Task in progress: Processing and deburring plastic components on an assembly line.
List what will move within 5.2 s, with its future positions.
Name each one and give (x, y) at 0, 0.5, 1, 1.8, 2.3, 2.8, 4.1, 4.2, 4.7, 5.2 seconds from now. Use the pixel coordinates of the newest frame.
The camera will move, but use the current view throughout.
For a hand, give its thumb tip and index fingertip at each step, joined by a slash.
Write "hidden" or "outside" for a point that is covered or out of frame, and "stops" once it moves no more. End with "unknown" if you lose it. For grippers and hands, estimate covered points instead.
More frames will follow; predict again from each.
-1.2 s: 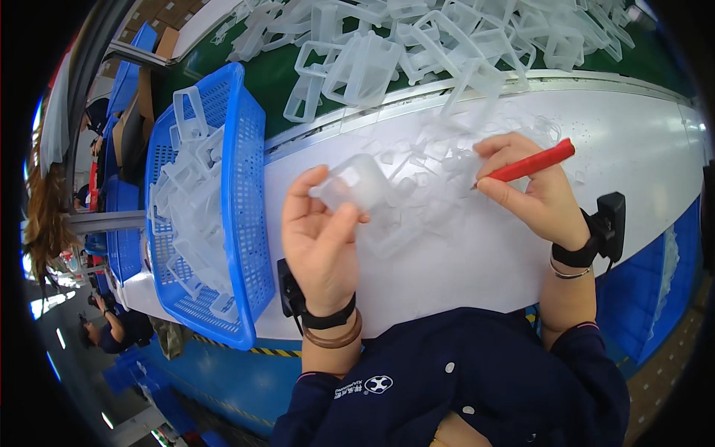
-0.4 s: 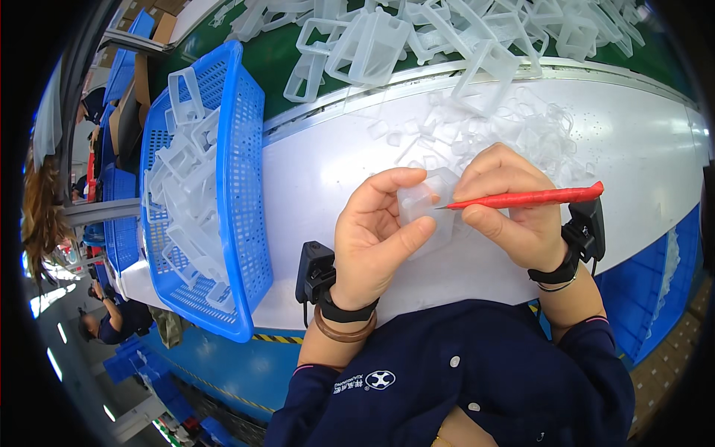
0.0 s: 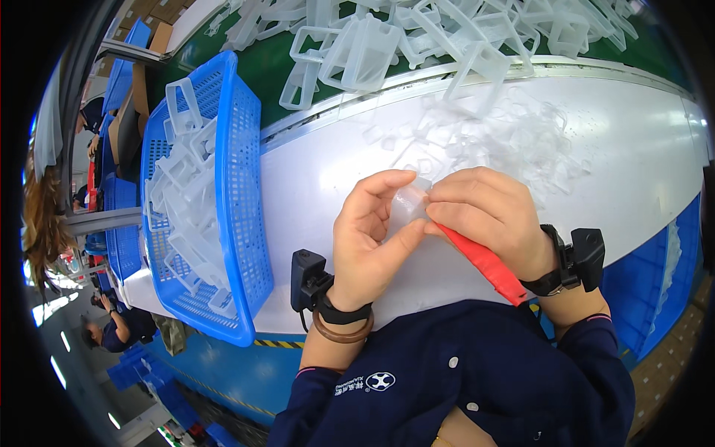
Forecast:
red deburring knife: (478, 257) (536, 174) (521, 201) (541, 160) (486, 161) (512, 142) (522, 217) (499, 223) (552, 215) (504, 226)
translucent plastic frame: (411, 206) (439, 219) (431, 224) (423, 212) (413, 196) (418, 192) (422, 197) (418, 197) (278, 279) (367, 265)
left hand: (423, 227)/(408, 175) (425, 222)/(421, 193) (426, 221)/(423, 201) (416, 221)/(407, 188) (412, 230)/(380, 152) (426, 232)/(397, 158) (438, 234)/(416, 203) (422, 233)/(397, 204) (246, 338)/(220, 298) (361, 299)/(308, 248)
right hand: (442, 228)/(444, 209) (482, 179)/(481, 168) (460, 209)/(462, 195) (486, 161)/(483, 152) (466, 174)/(460, 185) (496, 142)/(482, 156) (457, 222)/(456, 208) (449, 204)/(456, 191) (485, 231)/(492, 220) (496, 237)/(470, 245)

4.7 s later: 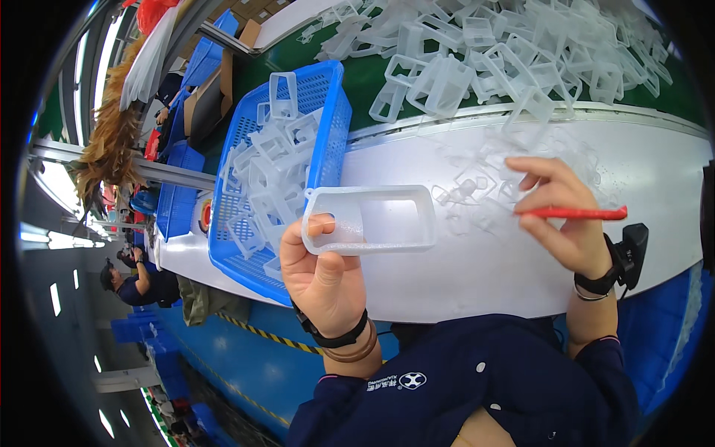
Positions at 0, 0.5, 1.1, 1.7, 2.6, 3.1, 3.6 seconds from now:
red deburring knife: (572, 213) (535, 213) (530, 211) (564, 186) (566, 177) (547, 181) (554, 185)
translucent plastic frame: (369, 219) (433, 229) (344, 230) hidden hidden hidden hidden
translucent plastic frame: (446, 87) (446, 87) (446, 87) (446, 87) (424, 100) (484, 163) (485, 169)
left hand: (325, 262)/(314, 226) (423, 256)/(392, 208) (332, 255)/(295, 240) (315, 179)/(311, 163) (429, 123)/(424, 100) (473, 195)/(479, 177) (487, 204)/(479, 177)
right hand: (522, 222)/(527, 214) (529, 221)/(510, 228) (516, 226)/(501, 236) (540, 195)/(531, 199) (530, 178)/(524, 176) (520, 185)/(508, 185) (520, 189)/(514, 187)

